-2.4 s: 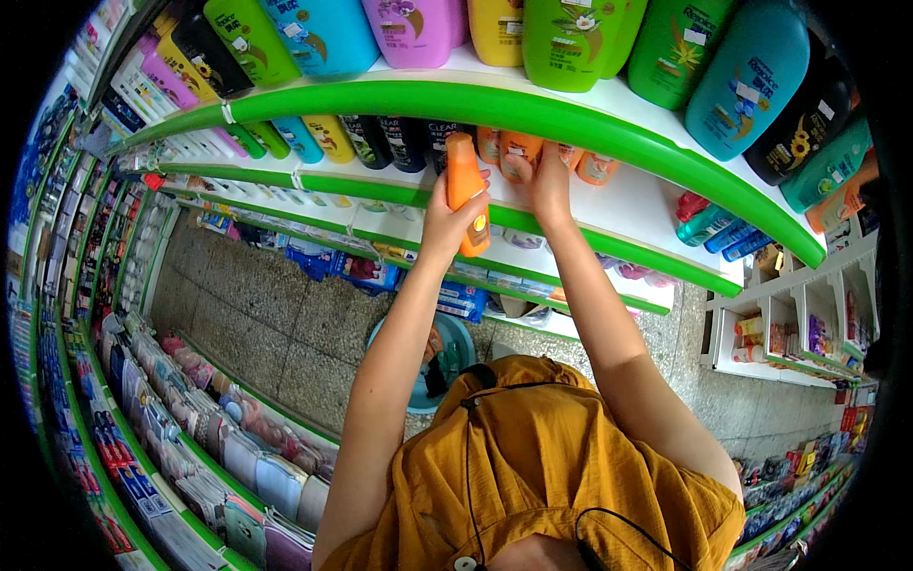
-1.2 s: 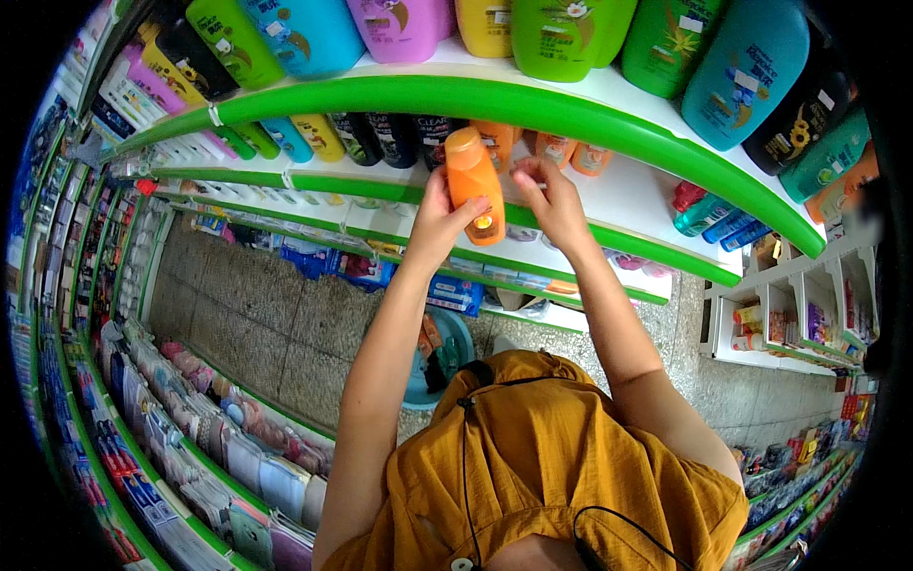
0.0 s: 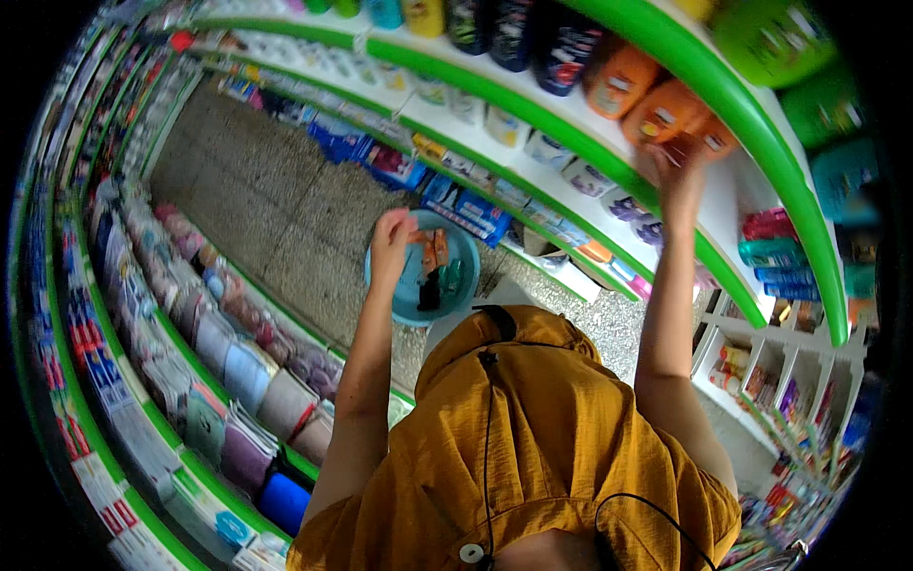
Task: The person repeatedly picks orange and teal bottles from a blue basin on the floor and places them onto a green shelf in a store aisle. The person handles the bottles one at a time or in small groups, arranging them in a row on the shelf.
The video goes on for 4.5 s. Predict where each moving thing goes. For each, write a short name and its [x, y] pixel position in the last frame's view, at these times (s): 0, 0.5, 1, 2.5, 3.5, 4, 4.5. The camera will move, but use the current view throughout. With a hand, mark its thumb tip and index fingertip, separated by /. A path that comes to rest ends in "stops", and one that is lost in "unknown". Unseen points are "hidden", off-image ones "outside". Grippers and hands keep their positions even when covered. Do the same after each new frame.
orange shampoo bottle: [429, 254] [429, 254] [429, 254] [407, 329] [498, 263] [525, 264] [568, 244]
orange shampoo bottle: [441, 248] [441, 248] [441, 248] [442, 296] [715, 227] [689, 151] [695, 147]
left hand: [409, 227]/[409, 218] [408, 382]/[409, 384] [427, 314]/[418, 314] [415, 333]/[413, 340] [493, 279]/[492, 252] [520, 282]/[512, 248] [562, 268]/[556, 227]
right hand: [654, 145]/[674, 133] [488, 286]/[488, 284] [473, 276]/[479, 275] [443, 301]/[448, 303] [707, 241]/[706, 216] [673, 158]/[699, 140] [665, 210]/[680, 187]

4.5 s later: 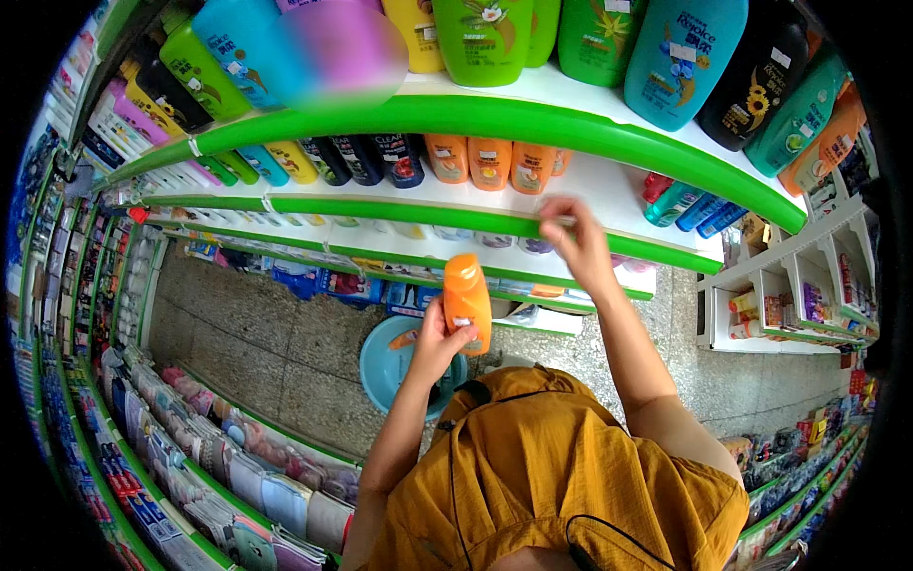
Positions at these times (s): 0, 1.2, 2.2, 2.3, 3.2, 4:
orange shampoo bottle: [466, 304] [571, 171] stops
orange shampoo bottle: [404, 340] [404, 340] [404, 340] [404, 340] [404, 340] [428, 361]
left hand: [476, 325]/[461, 293] [504, 212]/[494, 176] [406, 484]/[411, 483] [416, 484]/[420, 484] [451, 376]/[442, 375] [454, 380]/[446, 378]
right hand: [542, 231]/[551, 201] [570, 180]/[581, 151] [479, 365]/[481, 362] [483, 366]/[486, 364] [427, 345]/[421, 333] [436, 363]/[441, 359]

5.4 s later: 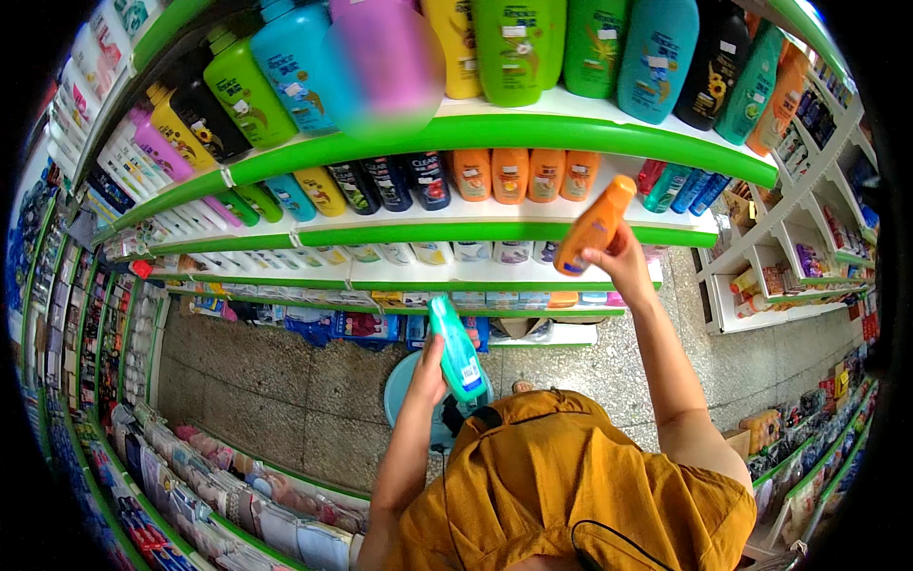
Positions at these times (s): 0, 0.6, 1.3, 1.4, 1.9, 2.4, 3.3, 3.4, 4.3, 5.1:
orange shampoo bottle: [595, 226] [582, 182] [581, 183] [582, 181] [580, 177] [578, 172] [575, 177] [574, 178] [583, 174] [583, 174]
teal shampoo bottle: [459, 351] [492, 257] [521, 252] [522, 254] [526, 257] [524, 257] [518, 260] [519, 260] [518, 260] [598, 249]
left hand: [435, 334]/[455, 323] [483, 238]/[486, 228] [517, 232]/[516, 223] [516, 233]/[517, 224] [521, 237]/[522, 229] [520, 238]/[519, 230] [514, 239]/[512, 230] [514, 239]/[512, 230] [512, 241]/[511, 232] [569, 235]/[576, 220]
right hand: [583, 255]/[591, 220] [574, 197]/[587, 162] [574, 198]/[598, 157] [572, 196]/[597, 155] [572, 189]/[588, 154] [571, 179]/[591, 157] [581, 192]/[576, 160] [579, 192]/[573, 158] [587, 203]/[600, 190] [622, 274]/[579, 261]

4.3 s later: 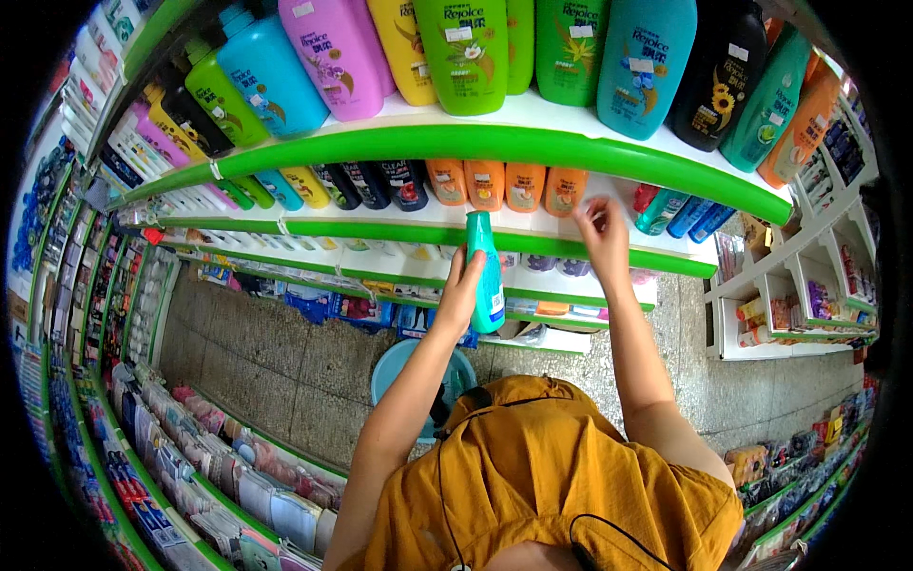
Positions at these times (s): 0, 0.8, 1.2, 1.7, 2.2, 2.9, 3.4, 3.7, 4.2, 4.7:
teal shampoo bottle: [485, 273] [567, 272] [573, 272] [587, 244] [610, 202] [611, 184] [594, 186] stops
left hand: [479, 252]/[485, 241] [536, 254]/[550, 237] [561, 266]/[554, 241] [571, 256]/[562, 228] [530, 299]/[531, 280] [413, 419]/[411, 417] [435, 464]/[439, 467] [454, 461]/[458, 464] [487, 436]/[492, 434] [466, 438]/[470, 436]
right hand: [568, 218]/[585, 205] [587, 303]/[548, 280] [597, 283]/[550, 280] [578, 285]/[586, 255] [603, 206]/[619, 183] [616, 206]/[630, 176] [486, 392]/[482, 389] [479, 409]/[483, 403] [483, 398]/[478, 394] [464, 395]/[472, 386]

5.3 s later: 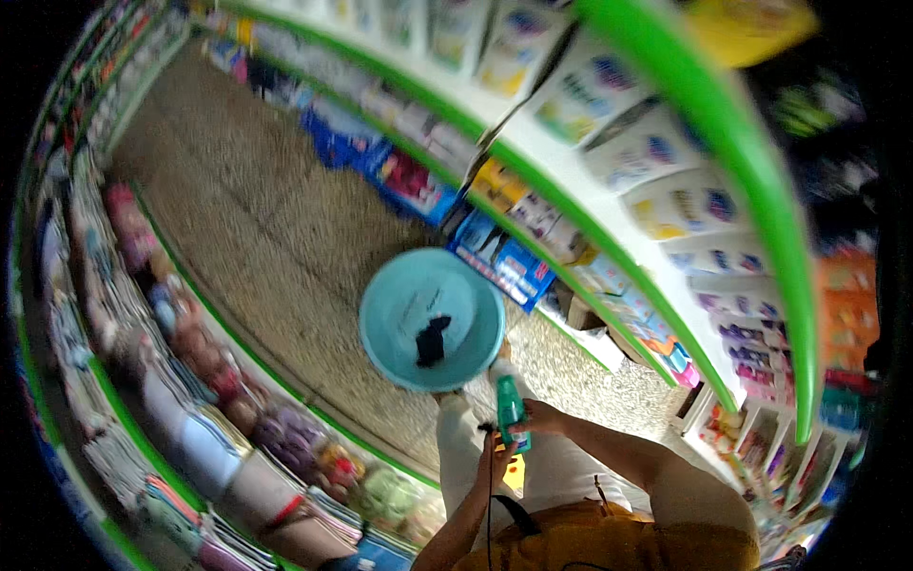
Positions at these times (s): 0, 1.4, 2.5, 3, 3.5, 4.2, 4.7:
teal shampoo bottle: [512, 414] [842, 382] [837, 359] [838, 357] [850, 373] stops
left hand: [516, 443]/[502, 429] [591, 414]/[589, 392] [539, 410]/[534, 394] [525, 398]/[518, 384] [460, 421]/[449, 417] [469, 443]/[460, 439] [447, 456]/[445, 454]
right hand: [509, 432]/[508, 412] [819, 360]/[837, 364] [826, 338]/[838, 347] [825, 343]/[840, 349] [720, 414]/[718, 413] [620, 421]/[617, 422] [611, 479]/[613, 477]

